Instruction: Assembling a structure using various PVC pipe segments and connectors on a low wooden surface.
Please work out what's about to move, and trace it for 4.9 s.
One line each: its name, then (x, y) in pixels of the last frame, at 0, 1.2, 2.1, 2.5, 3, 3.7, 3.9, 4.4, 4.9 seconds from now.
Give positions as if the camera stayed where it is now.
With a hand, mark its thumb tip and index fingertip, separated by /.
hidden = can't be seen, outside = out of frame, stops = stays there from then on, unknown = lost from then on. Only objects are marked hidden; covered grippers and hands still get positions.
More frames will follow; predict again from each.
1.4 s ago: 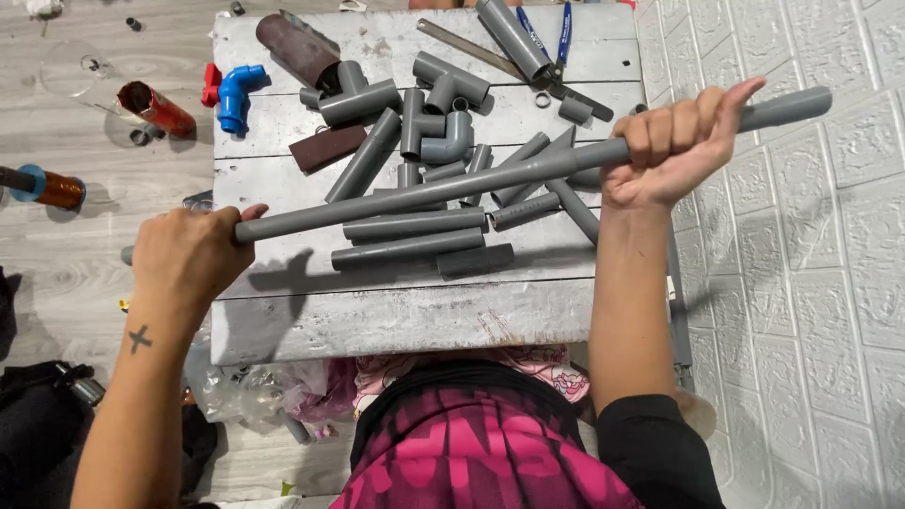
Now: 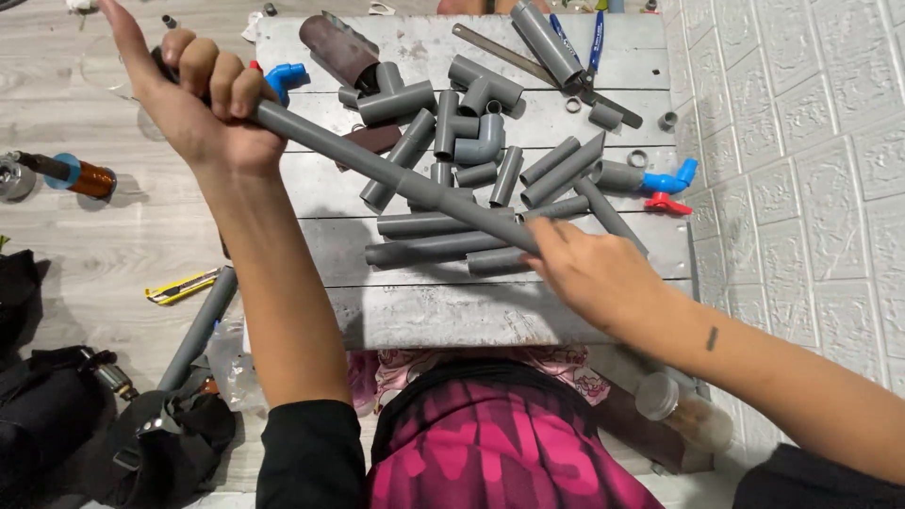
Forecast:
long gray PVC pipe: (460, 209) (411, 152) (471, 157) (616, 108) (591, 114) (396, 172) (342, 200) (222, 140) (244, 104)
left hand: (100, 32)/(165, 72) outside/(37, 94) (120, 53)/(161, 108) (402, 364)/(437, 327) (466, 372)/(435, 385) (454, 395)/(463, 383) (309, 225)/(291, 172) (188, 40)/outside (281, 81)/(288, 83)
right hand: (533, 259)/(539, 225) (696, 214)/(725, 212) (718, 217)/(720, 212) (747, 191)/(756, 196) (727, 234)/(737, 247) (563, 337)/(573, 348) (478, 347)/(485, 344) (498, 249)/(498, 221) (616, 226)/(623, 202)

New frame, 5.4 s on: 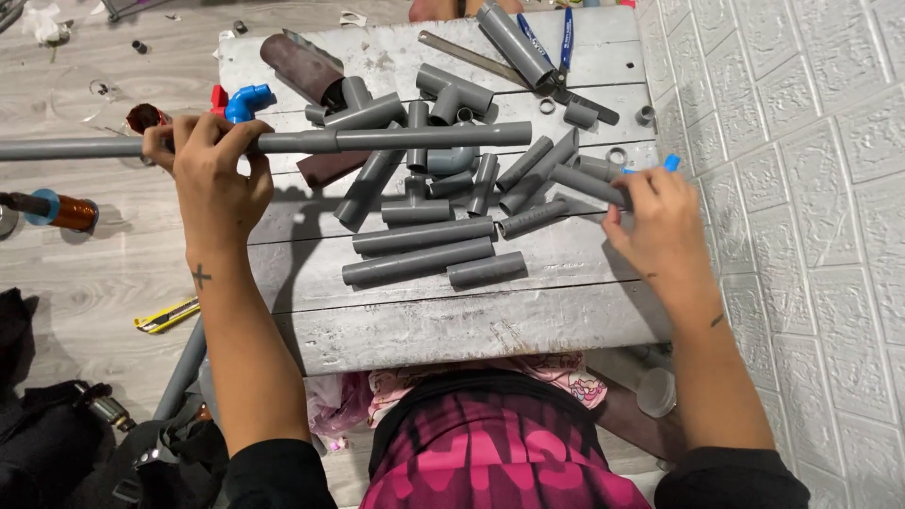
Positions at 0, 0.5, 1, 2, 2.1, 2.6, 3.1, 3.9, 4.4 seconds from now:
long gray PVC pipe: (233, 144) (233, 151) (205, 150) (150, 161) (149, 162) (160, 160) (214, 156) (225, 152) (236, 155)
short gray PVC pipe segment: (594, 187) (561, 123) (536, 141) (503, 165) (504, 166) (500, 172) (525, 129) (537, 125) (565, 128)
left hand: (255, 147)/(267, 132) (251, 156)/(263, 135) (218, 151)/(228, 128) (192, 144)/(194, 132) (188, 145)/(193, 131) (197, 151)/(207, 133) (225, 163)/(235, 139) (233, 160)/(241, 139) (250, 168)/(257, 140)
right hand: (614, 210)/(616, 183) (593, 129)/(585, 102) (564, 154)/(556, 124) (554, 159)/(540, 144) (557, 163)/(536, 147) (545, 172)/(527, 155) (574, 134)/(571, 111) (584, 121)/(586, 99) (589, 126)/(601, 94)

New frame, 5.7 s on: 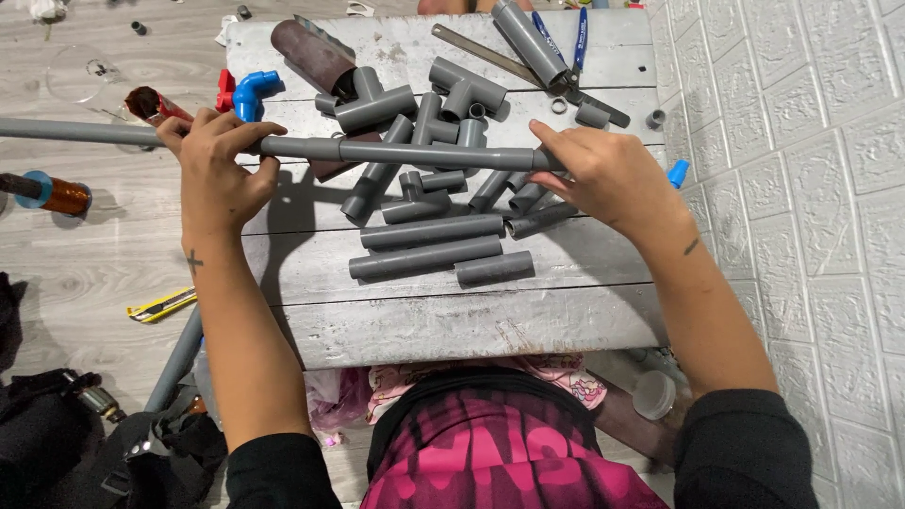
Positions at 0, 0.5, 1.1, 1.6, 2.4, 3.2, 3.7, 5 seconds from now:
long gray PVC pipe: (254, 144) (260, 145) (273, 148) (270, 148) (284, 155) (291, 163) (269, 157) (68, 159)
short gray PVC pipe segment: (580, 163) (587, 143) (572, 126) (587, 155) (588, 143) (598, 141) (621, 93) (370, 98)
left hand: (273, 153)/(285, 130) (264, 143)/(258, 141) (281, 123)/(266, 159) (263, 113)/(258, 155) (291, 114)/(277, 161) (296, 126)/(284, 164) (299, 113)/(283, 162) (257, 130)/(206, 116)
right hand: (540, 178)/(537, 124) (570, 129)/(595, 140) (573, 85)/(609, 111) (594, 164)/(605, 169) (604, 155)/(612, 161) (610, 153)/(635, 151) (508, 108)/(520, 101) (552, 98)/(559, 120)

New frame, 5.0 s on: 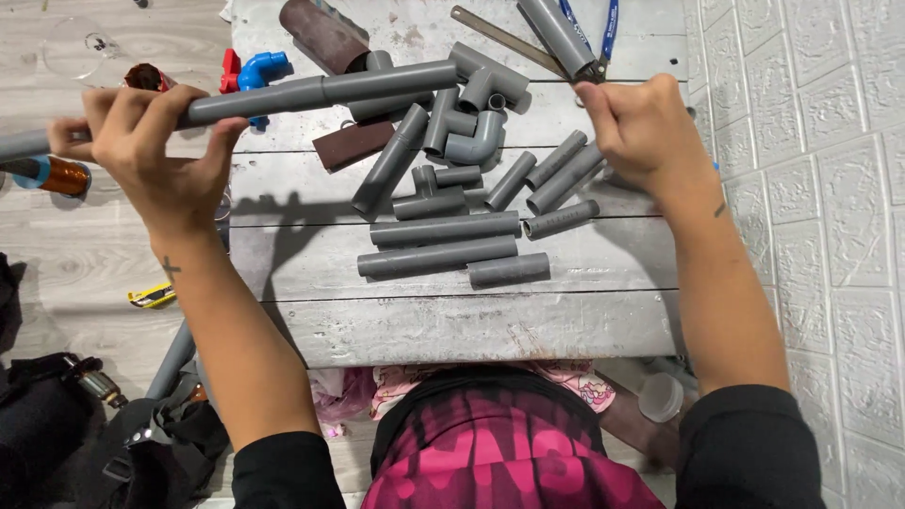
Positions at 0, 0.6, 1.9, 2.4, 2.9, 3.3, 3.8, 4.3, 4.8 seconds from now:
long gray PVC pipe: (64, 140) (90, 141) (113, 186) (104, 173) (118, 141) (132, 137) (151, 128) (153, 131) (217, 148)
short gray PVC pipe segment: (389, 81) (392, 87) (382, 18) (429, 44) (450, 84) (461, 91) (471, 104) (482, 105) (544, 101)
gray PVC tee connector: (428, 199) (428, 199) (428, 199) (421, 202) (478, 177) (562, 99) (567, 98) (571, 97) (645, 88)
left hand: (267, 112)/(212, 95) (288, 113)/(238, 102) (289, 88)/(249, 86) (316, 98)/(276, 87) (326, 113)/(285, 94) (338, 119)/(301, 97) (347, 120)/(307, 98) (363, 123)/(324, 97) (414, 125)/(377, 103)
right hand: (587, 88)/(591, 113) (693, 83)/(671, 56) (620, 115)/(616, 109) (445, 199)/(442, 175) (513, 182)/(498, 149) (581, 127)/(588, 87) (583, 124)/(593, 85) (590, 119)/(597, 81) (672, 70)/(650, 52)

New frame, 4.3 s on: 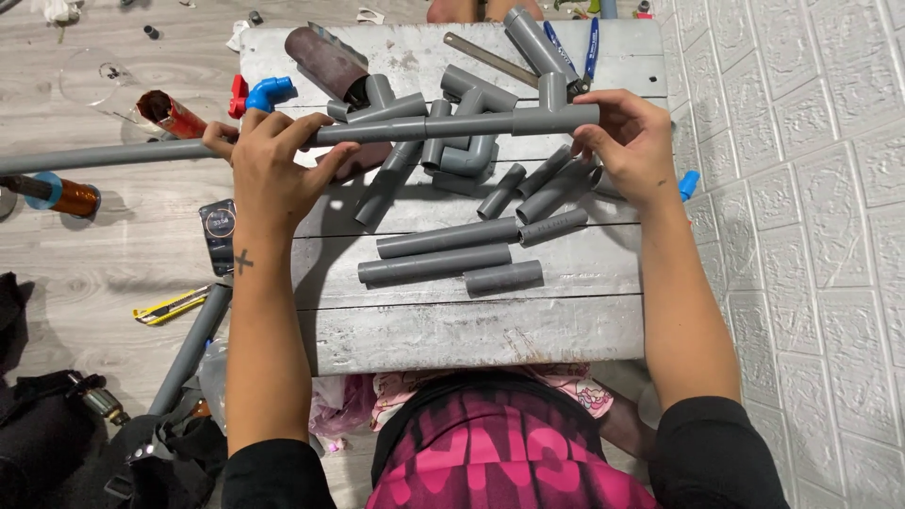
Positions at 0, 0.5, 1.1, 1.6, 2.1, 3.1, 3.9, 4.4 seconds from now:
long gray PVC pipe: (170, 151) (229, 166) (286, 178) (317, 142) (308, 137) (319, 144) stops
short gray PVC pipe segment: (474, 126) (530, 120) (614, 142) (667, 128) (642, 118) (653, 124) stops
gray PVC tee connector: (553, 113) (612, 103) (710, 121) (756, 117) (719, 101) (730, 109) stops
left hand: (364, 144)/(328, 121) (412, 144)/(376, 126) (424, 157)/(430, 123) (284, 142)/(272, 134) (240, 107)/(228, 144) (278, 114)/(253, 152) stops
right hand: (572, 136)/(577, 103) (641, 91)/(623, 77) (783, 94)/(735, 137) (835, 101)/(785, 126) (764, 72)/(748, 74) (769, 82)/(758, 79) (773, 80)/(763, 76) (772, 79)/(767, 76)

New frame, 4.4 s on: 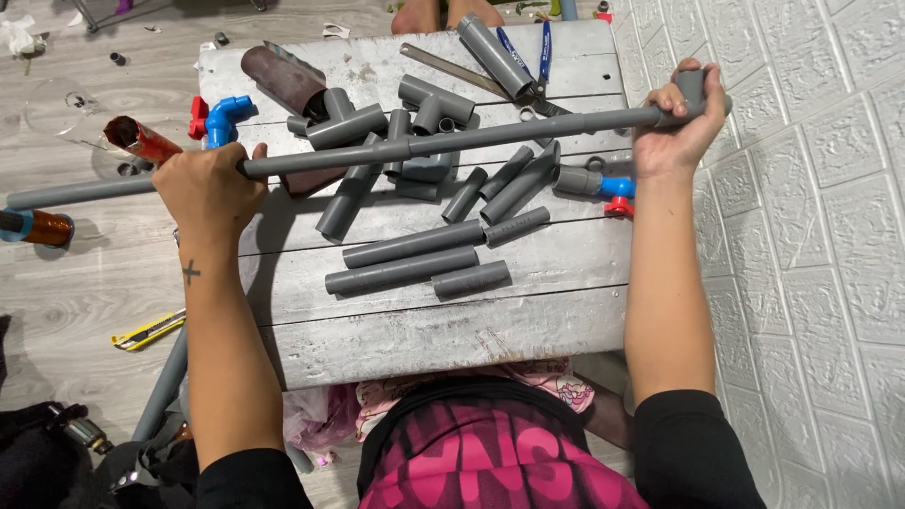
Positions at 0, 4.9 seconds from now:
long gray PVC pipe: (300, 163) (321, 157)
short gray PVC pipe segment: (611, 120) (689, 70)
left hand: (256, 144)/(236, 175) (272, 155)/(253, 183)

